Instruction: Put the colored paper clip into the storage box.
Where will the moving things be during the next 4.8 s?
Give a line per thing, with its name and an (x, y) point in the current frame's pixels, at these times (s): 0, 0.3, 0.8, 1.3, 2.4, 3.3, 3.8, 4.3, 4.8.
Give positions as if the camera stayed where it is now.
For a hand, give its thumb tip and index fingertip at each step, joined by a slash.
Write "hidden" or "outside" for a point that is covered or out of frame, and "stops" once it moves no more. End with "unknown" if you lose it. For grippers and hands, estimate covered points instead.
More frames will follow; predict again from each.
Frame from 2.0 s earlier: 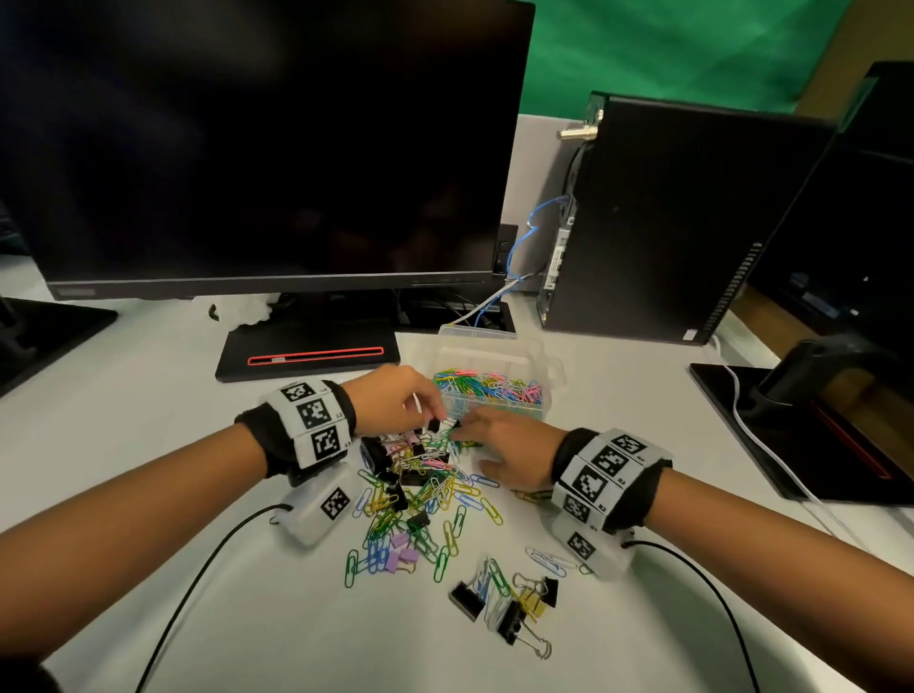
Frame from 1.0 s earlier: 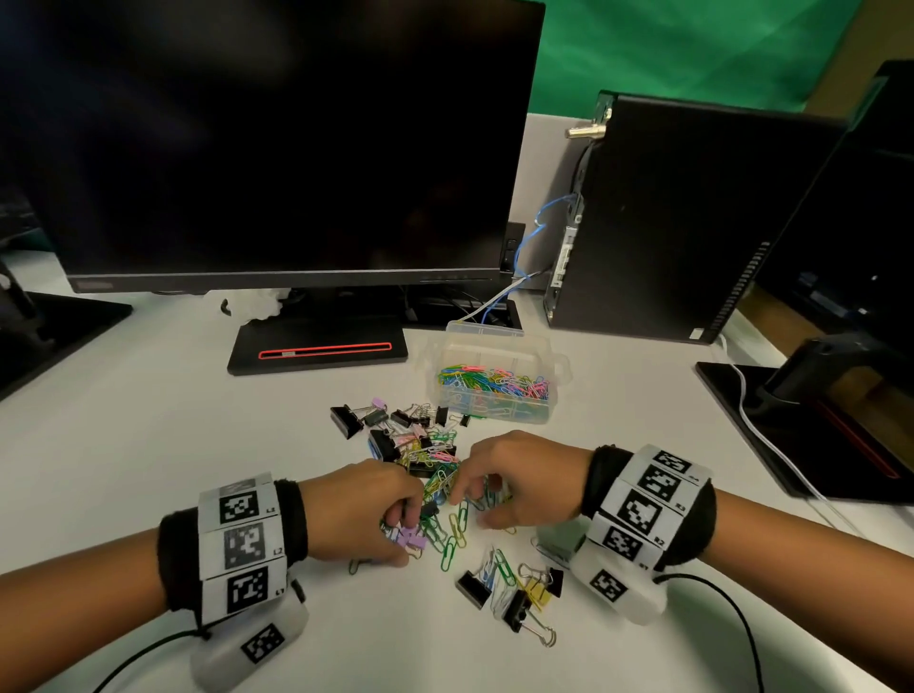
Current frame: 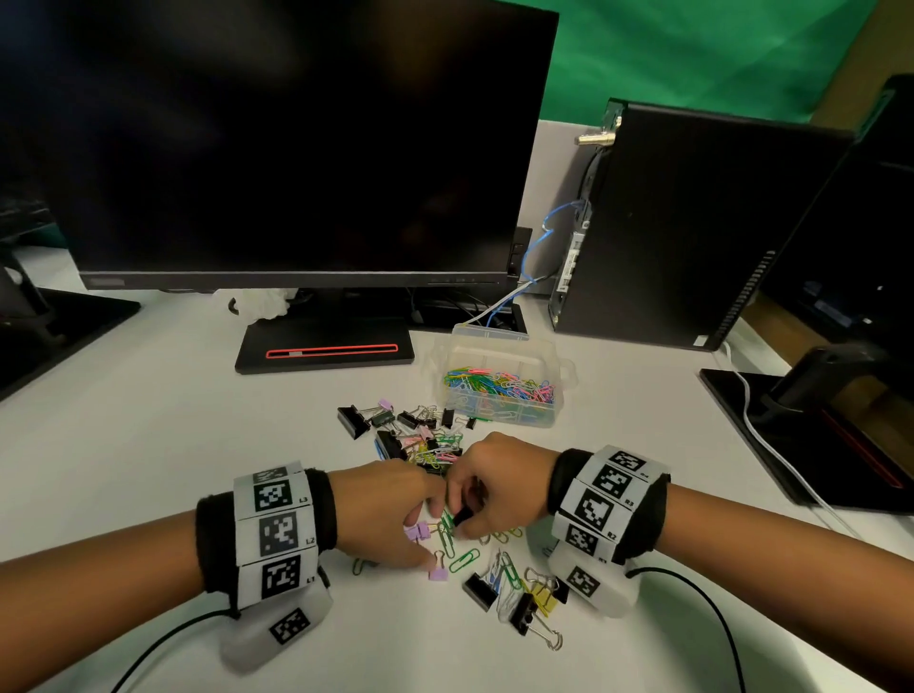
small purple binder clip: (417, 532) (426, 528) (419, 501) (352, 458) hidden hidden hidden hidden hidden
small black binder clip: (461, 516) (476, 509) (560, 450) hidden hidden hidden hidden hidden hidden
black binder clip: hidden hidden hidden (423, 493) (423, 493) (429, 500) (431, 478) (414, 457) hidden
left hand: (448, 561)/(443, 511) (436, 529)/(440, 514) (422, 504)/(432, 501) (351, 464)/(361, 460) (400, 560)/(411, 486) (443, 509)/(443, 483) (444, 492)/(451, 477) (431, 473)/(432, 462) (356, 472)/(359, 465)
right hand: (456, 531)/(452, 513) (471, 524)/(466, 510) (558, 460)/(555, 455) (488, 493)/(487, 481) (527, 458)/(525, 447) (513, 482)/(480, 442) (504, 505)/(487, 469) (477, 554)/(441, 487) (471, 528)/(446, 494)

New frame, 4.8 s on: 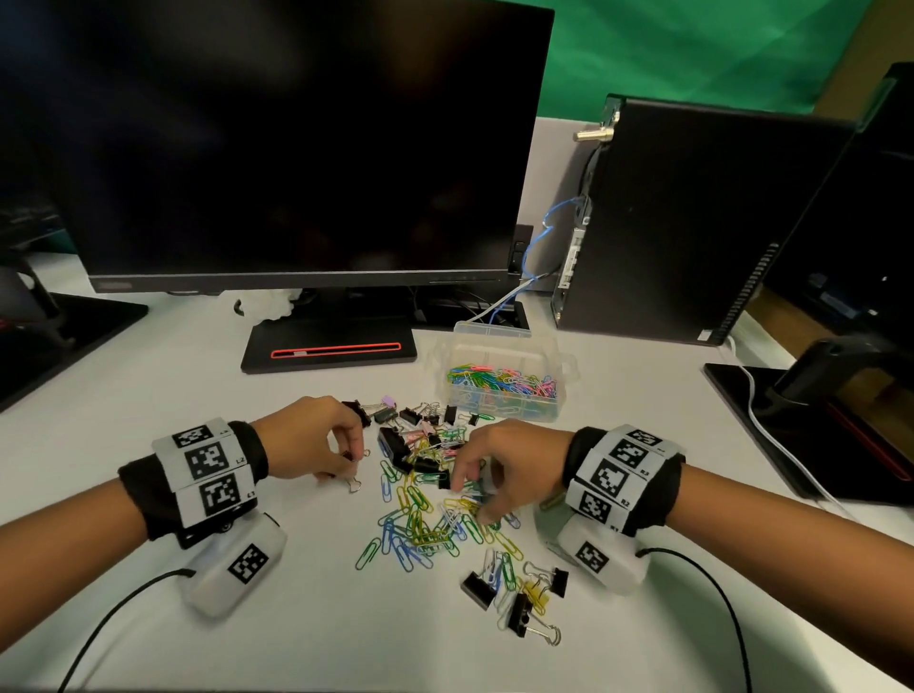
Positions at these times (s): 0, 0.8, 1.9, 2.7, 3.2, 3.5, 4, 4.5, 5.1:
large black binder clip: (478, 589) (478, 589) (478, 589) (478, 589) (478, 589) (478, 589) (479, 593) (442, 549) (444, 542)
small black binder clip: hidden hidden (486, 492) (486, 492) (486, 492) (486, 492) (496, 490) (509, 475) (614, 458)
small bunch of colored paper clips: (414, 532) (410, 529) (443, 489) (484, 374) (485, 374) hidden hidden hidden hidden
bunch of green and yellow paper clips: (468, 522) (474, 514) (513, 443) (526, 379) (507, 377) hidden hidden hidden hidden
left hand: (359, 468)/(363, 461) (397, 559)/(427, 487) (448, 494)/(452, 499) (473, 361)/(488, 367) (483, 431)/(500, 443) (475, 536)/(487, 533) (488, 591)/(483, 568) (450, 543)/(446, 520) (457, 542)/(452, 530)
right hand: (473, 522)/(449, 489) (487, 536)/(458, 483) (509, 459)/(509, 457) (543, 372)/(516, 377) (533, 411)/(518, 415) (509, 469)/(483, 471) (492, 501)/(482, 483) (502, 492)/(503, 480) (607, 449)/(602, 453)

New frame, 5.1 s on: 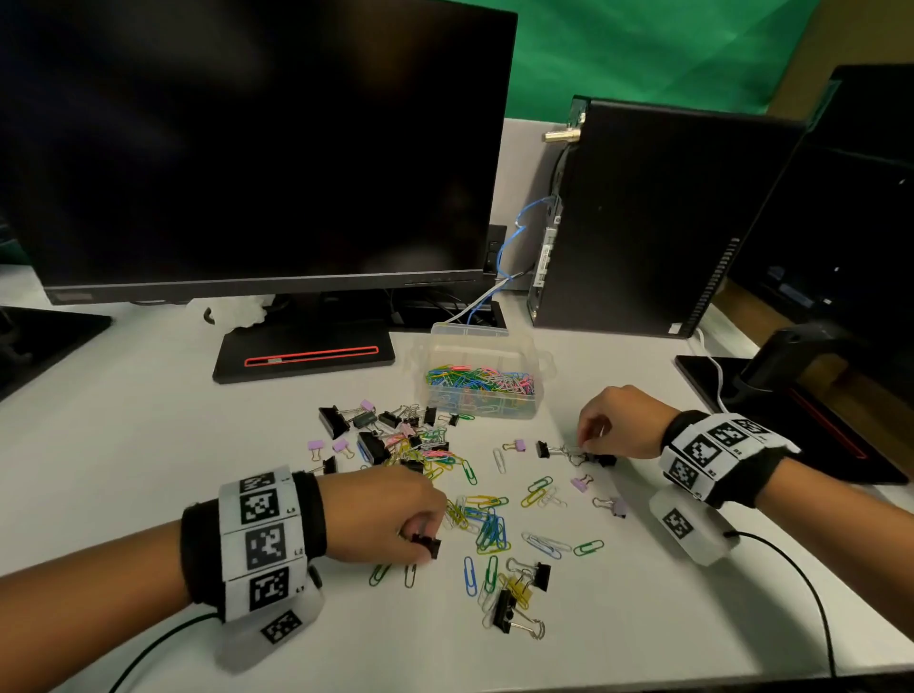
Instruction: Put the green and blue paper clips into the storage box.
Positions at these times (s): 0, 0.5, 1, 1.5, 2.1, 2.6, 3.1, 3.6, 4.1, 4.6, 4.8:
large black binder clip: (426, 544) (342, 460) (361, 463) (306, 473) (306, 473) hidden hidden hidden hidden hidden hidden
large black binder clip: (504, 612) (504, 612) (504, 612) (505, 608) (483, 578) (363, 507) (282, 476) hidden hidden hidden hidden
medium black binder clip: (541, 576) (541, 576) (543, 562) (594, 501) hidden hidden hidden hidden hidden hidden hidden
yellow binder clip: (518, 590) (518, 590) (518, 590) (518, 590) (518, 590) (539, 543) (606, 508) hidden hidden hidden hidden
bunch of green and yellow paper clips: hidden hidden hidden hidden hidden hidden (418, 517) (418, 517) (420, 520) (425, 535) (423, 536)
left hand: (440, 544)/(434, 532) (358, 462)/(345, 455) (378, 473)/(375, 444) (515, 630)/(520, 577) (500, 590)/(505, 555) (380, 517)/(382, 497) (293, 485)/(290, 466) (373, 513)/(388, 467) (408, 563)/(425, 501) (376, 582)/(411, 496) (401, 575)/(432, 498)
right hand: (585, 443)/(580, 447) (530, 543)/(527, 515) (536, 576)/(528, 549) (587, 519)/(578, 502) (546, 557)/(549, 538) (542, 543)/(546, 546) (611, 509)/(624, 509) (550, 468)/(524, 446) (510, 500)/(478, 474) (575, 568)/(526, 485) (566, 557)/(526, 498)

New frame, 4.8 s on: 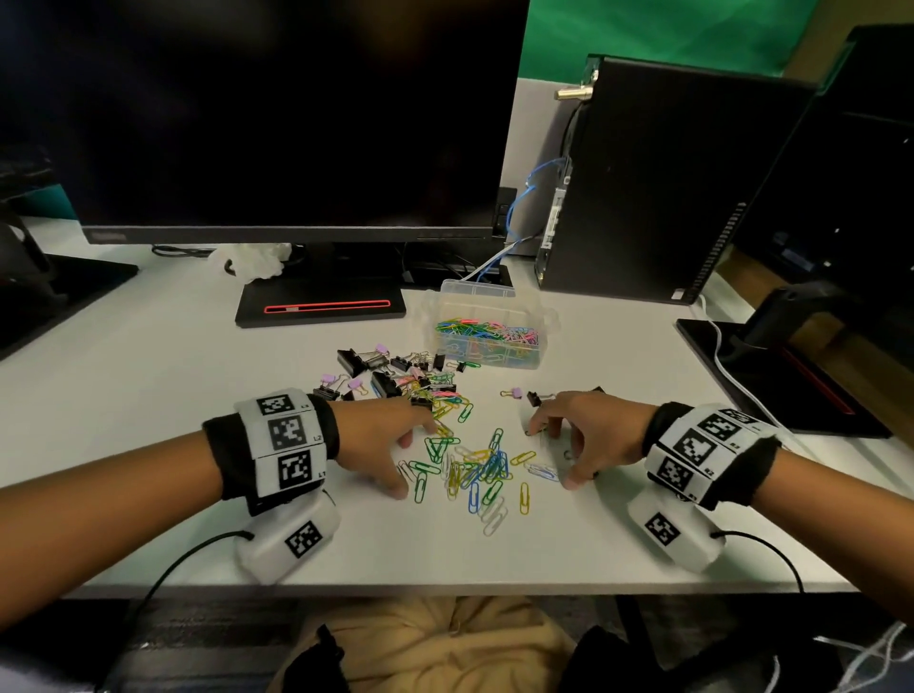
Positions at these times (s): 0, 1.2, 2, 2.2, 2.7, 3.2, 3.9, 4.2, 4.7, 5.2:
bunch of green and yellow paper clips: (431, 460) (473, 465) (473, 438) (465, 419) (469, 303) (481, 323) (461, 323) hidden hidden hidden
bunch of blue and green paper clips: (491, 464) (496, 468) (497, 439) (503, 423) (515, 307) (503, 328) (488, 326) (480, 325) hidden hidden
pink paper clip: hidden hidden hidden hidden hidden hidden hidden (438, 390) (485, 344) (512, 323)
left hand: (411, 490)/(440, 430) (466, 474)/(480, 436) (478, 448)/(473, 431) (472, 430)/(465, 420) (471, 312)/(461, 309) (466, 310)/(484, 315) (407, 392)/(411, 373) (402, 407)/(409, 375) (401, 426)/(408, 401) (397, 427)/(403, 392)
right hand: (562, 483)/(526, 434) (510, 486)/(480, 428) (489, 458)/(488, 448) (496, 444)/(493, 436) (506, 324)/(505, 318) (516, 323)/(502, 330) (451, 391)/(439, 373) (440, 405)/(435, 388) (481, 353)/(478, 353) (511, 323)/(501, 315)

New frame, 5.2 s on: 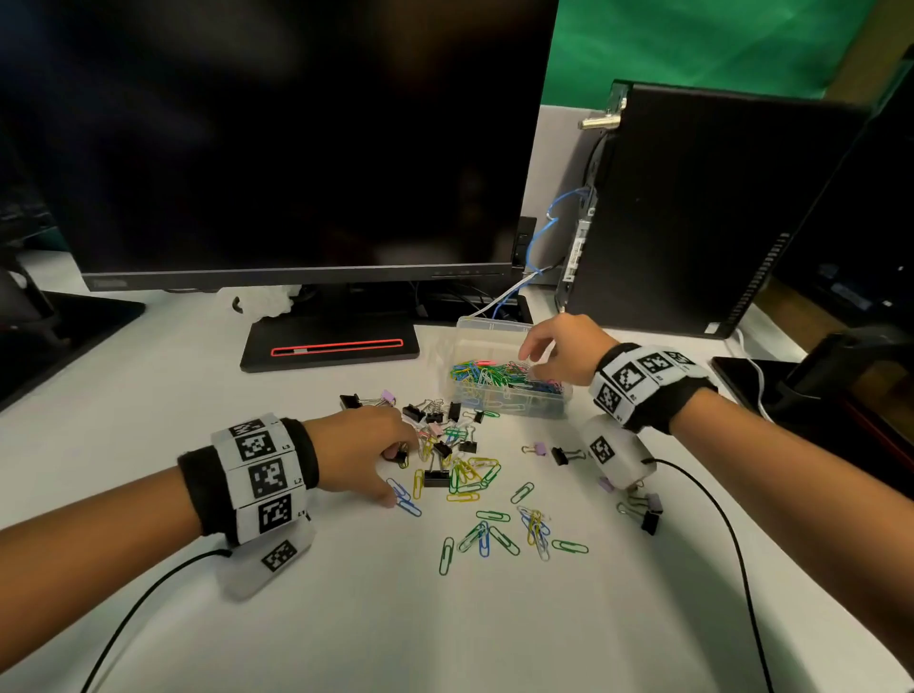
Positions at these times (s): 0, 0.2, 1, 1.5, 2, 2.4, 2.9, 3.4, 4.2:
few green and yellow paper clips: (471, 477) (471, 477) (469, 480) (497, 461) (541, 363) (527, 377) (530, 380) hidden hidden
black binder clip: (437, 479) (437, 479) (441, 477) (368, 455) hidden hidden hidden hidden hidden
left hand: (408, 493)/(416, 449) (415, 498)/(437, 449) (442, 480)/(452, 467) (375, 457)/(386, 444) (400, 491)/(419, 466) (411, 487)/(428, 478) (438, 494)/(441, 473) (451, 573)/(459, 461) (492, 519)/(485, 514)
right hand: (532, 371)/(522, 361) (502, 430)/(494, 417) (471, 493)/(460, 472) (504, 474)/(492, 470) (547, 374)/(532, 367) (546, 376)/(520, 374) (524, 457)/(481, 461) (550, 564)/(508, 486) (509, 527)/(512, 514)

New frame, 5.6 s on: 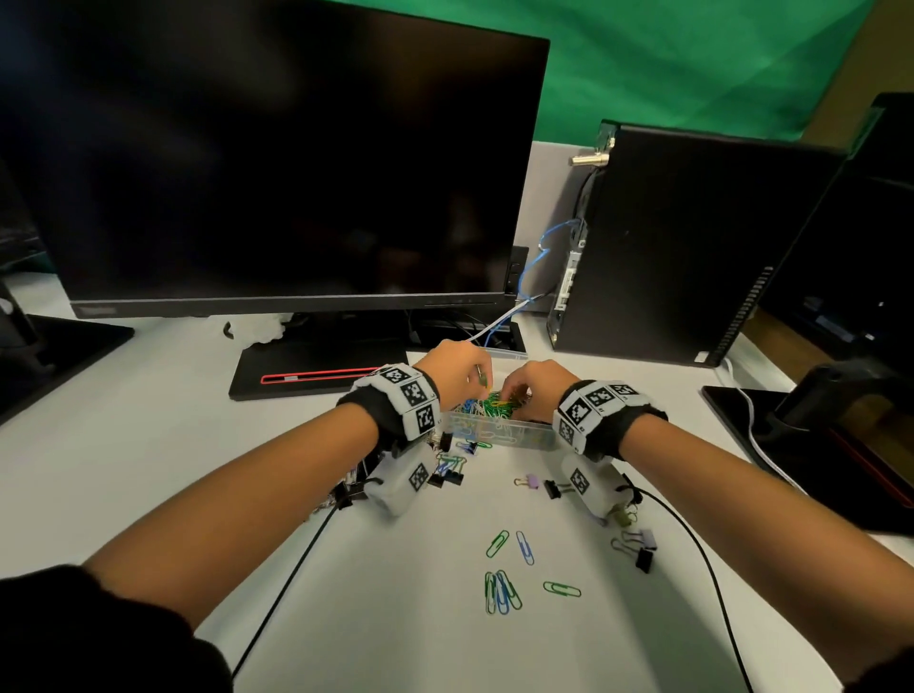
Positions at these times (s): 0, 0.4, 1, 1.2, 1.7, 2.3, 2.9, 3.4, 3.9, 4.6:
small black binder clip: (454, 477) (454, 477) (454, 477) (455, 477) (418, 513) (390, 538) (365, 540) (365, 540) (365, 540) hidden
blue paper clip: hidden hidden hidden hidden hidden (390, 526) (390, 526) (370, 521) (434, 520) (479, 537)
yellow paper clip: hidden hidden hidden hidden hidden (396, 496) (396, 496) (400, 500) (403, 504) (482, 564)
left hand: (489, 392)/(487, 385) (480, 391)/(494, 400) (447, 425)/(459, 439) (441, 468)/(452, 468) (410, 508)/(434, 511) (385, 520)/(409, 529) (356, 524)/(383, 527) (358, 509)/(380, 509) (393, 510)/(407, 489) (480, 593)/(476, 544)
right hand: (513, 415)/(501, 404) (517, 405)/(513, 406) (484, 432)/(475, 439) (481, 455)/(464, 450) (480, 458)/(467, 459) (458, 469)/(444, 466) (421, 504)/(406, 483) (406, 515)/(384, 506) (451, 515)/(429, 491) (527, 563)/(492, 551)

